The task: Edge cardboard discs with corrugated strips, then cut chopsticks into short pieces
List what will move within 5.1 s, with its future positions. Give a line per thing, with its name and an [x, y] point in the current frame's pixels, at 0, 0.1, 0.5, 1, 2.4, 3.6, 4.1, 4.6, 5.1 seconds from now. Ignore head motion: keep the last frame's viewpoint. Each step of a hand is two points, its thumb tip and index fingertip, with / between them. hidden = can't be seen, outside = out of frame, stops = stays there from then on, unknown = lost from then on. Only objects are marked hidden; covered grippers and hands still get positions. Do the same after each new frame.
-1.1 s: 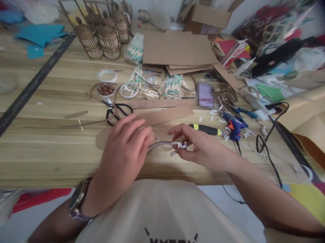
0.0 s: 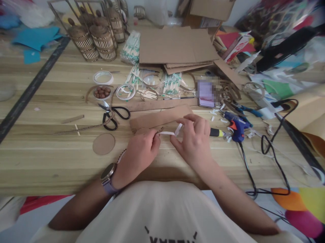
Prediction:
tape-backed corrugated strip: [125, 151] [125, 151] [123, 152] [155, 126] [163, 136] hidden [99, 153] [92, 156] [160, 136]
thin double-sided tape roll: [180, 128] [180, 127] [178, 127] [175, 132] [207, 118] [205, 116] stops
black scissors: [111, 113] [111, 113] [111, 113] [111, 113] [111, 113] [120, 115] [135, 125] [155, 143] [185, 154]
long corrugated strip: [82, 129] [82, 129] [82, 129] [82, 129] [82, 129] [82, 129] [82, 129] [81, 128] [89, 129]
left hand: [155, 135]/[156, 140] [155, 135]/[157, 140] [152, 134]/[153, 141] [150, 130]/[151, 140] [160, 137]/[161, 146] unknown
right hand: [176, 132]/[177, 122] [175, 132]/[179, 122] [172, 137]/[171, 126] [171, 143]/[166, 136] [197, 118]/[200, 120] [127, 120]/[123, 110] [136, 140]/[131, 109] [151, 155]/[144, 126] [173, 166]/[173, 149]

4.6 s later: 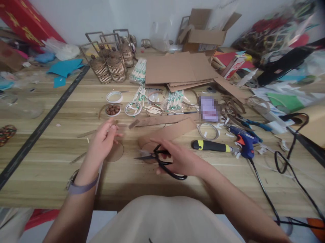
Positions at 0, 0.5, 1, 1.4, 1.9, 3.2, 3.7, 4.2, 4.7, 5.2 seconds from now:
tape-backed corrugated strip: [101, 170] [164, 152] [172, 168] [173, 168] [175, 168] [181, 172] [182, 181] [181, 173] [185, 169] [219, 165]
black scissors: [159, 159] [188, 171] [186, 176] [186, 176] [188, 175] [201, 161] [204, 162] stops
left hand: [118, 126]/[120, 130] [162, 156]/[163, 167] [170, 169]/[167, 185] [172, 170]/[167, 185] [173, 169]/[170, 183] [180, 173]/[186, 174] [179, 181]/[182, 186] [150, 171]/[151, 171] [158, 166]/[144, 184] [170, 168]/[173, 164]
right hand: [155, 171]/[149, 141] [177, 183]/[178, 166] [175, 195]/[175, 169] [174, 193]/[174, 168] [177, 191]/[178, 172] [203, 166]/[199, 153] [186, 175]/[193, 189] [224, 173]/[230, 185] [237, 156]/[233, 177] [176, 165]/[182, 181]

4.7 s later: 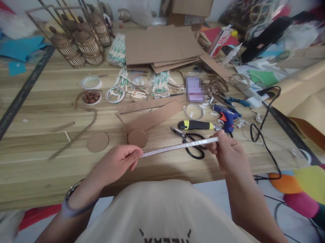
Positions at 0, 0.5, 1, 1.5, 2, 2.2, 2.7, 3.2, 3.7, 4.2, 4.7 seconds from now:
tape-backed corrugated strip: [170, 148] [202, 140] [229, 144] [218, 151] [218, 151] [216, 154] [185, 143] [178, 138] [174, 136] stops
left hand: [143, 149]/[131, 168] [156, 149]/[159, 146] [149, 147]/[151, 149] [150, 149]/[148, 156] [152, 149]/[150, 153] [150, 149]/[148, 153] [148, 147]/[145, 151] [150, 153]/[148, 159] [152, 157]/[150, 163] [152, 160]/[150, 164] [151, 161]/[150, 166]
right hand: [218, 130]/[214, 150] [161, 145]/[168, 159] [181, 136]/[185, 153] [176, 141]/[182, 157] [179, 140]/[185, 157] [176, 140]/[184, 157] [159, 152]/[157, 159] [156, 149]/[153, 153] [160, 153]/[156, 159] [160, 154]/[156, 161] [160, 154]/[158, 160]

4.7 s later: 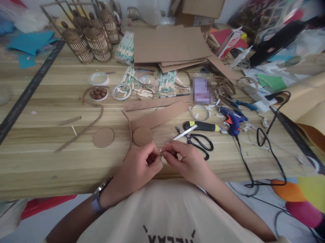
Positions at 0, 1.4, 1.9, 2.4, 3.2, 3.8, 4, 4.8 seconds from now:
tape-backed corrugated strip: [179, 136] [164, 133] [161, 129] [159, 135] [158, 142] [182, 147] [185, 147] [188, 156]
cardboard disc with printed numbers: [143, 136] [143, 136] [143, 136] [143, 136] [143, 136] [143, 136] [142, 135] [150, 135]
white tape backing strip: hidden [212, 126] [234, 106] [293, 93] hidden hidden hidden hidden
curved corrugated strip: [132, 132] [132, 132] [132, 132] [132, 132] [132, 132] [126, 127] [128, 124] [123, 131]
left hand: [157, 159]/[156, 163] [142, 141]/[134, 143] [133, 140]/[128, 141] [130, 144]/[126, 140] [135, 145]/[130, 144] [129, 141]/[127, 140] [141, 139]/[132, 131] [147, 137]/[149, 136]
right hand: [167, 153]/[164, 159] [227, 130]/[224, 131] [263, 101]/[259, 102] [283, 87]/[273, 89] [175, 145]/[174, 139] [185, 154]/[186, 156] [187, 150]/[188, 152] [184, 156]/[181, 154]

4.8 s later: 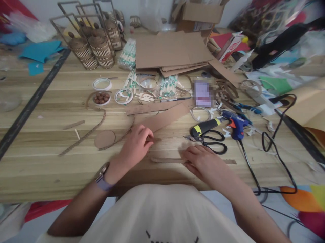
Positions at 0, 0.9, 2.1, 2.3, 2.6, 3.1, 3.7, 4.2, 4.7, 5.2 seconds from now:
tape-backed corrugated strip: [190, 161] [183, 156] [181, 154] [181, 154] [181, 155] [181, 155] [177, 158] [175, 158] stops
cardboard disc with printed numbers: [151, 140] [137, 154] [151, 150] [151, 150] [152, 150] [153, 151] [154, 152] [152, 151] [150, 152] [149, 153]
left hand: [148, 142]/[150, 140] [134, 163]/[138, 141] [149, 150]/[154, 151] [149, 151]/[155, 151] [150, 151]/[155, 152] [150, 152]/[156, 151] [145, 154]/[151, 149] [144, 154]/[148, 152] [143, 154]/[145, 153] [141, 156]/[145, 148]
right hand: [185, 161]/[183, 158] [177, 155]/[180, 156] [174, 153]/[175, 155] [175, 153]/[175, 155] [175, 152]/[175, 155] [174, 154]/[176, 155] [163, 152]/[162, 154] [164, 151]/[162, 154] [162, 151]/[162, 156] [163, 152]/[161, 156]

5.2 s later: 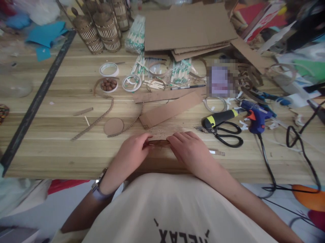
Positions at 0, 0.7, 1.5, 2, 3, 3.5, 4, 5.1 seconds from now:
tape-backed corrugated strip: [183, 148] [177, 137] [204, 126] [208, 128] [211, 129] [210, 132] [206, 137] [201, 130]
cardboard disc with printed numbers: [158, 142] [156, 118] [158, 122] [156, 125] [164, 134] [167, 140] [169, 146] [165, 135]
left hand: [149, 144]/[154, 137] [159, 119]/[157, 120] [163, 122]/[161, 122] [160, 125]/[161, 125] [171, 136]/[173, 132] [171, 142]/[169, 139] [172, 146]/[169, 148] [175, 137]/[176, 131]
right hand: [173, 142]/[170, 146] [177, 140]/[170, 138] [180, 130]/[180, 131] [180, 133]/[182, 133] [180, 137]/[183, 137] [178, 145]/[183, 147] [178, 151]/[181, 153] [190, 136]/[187, 135]

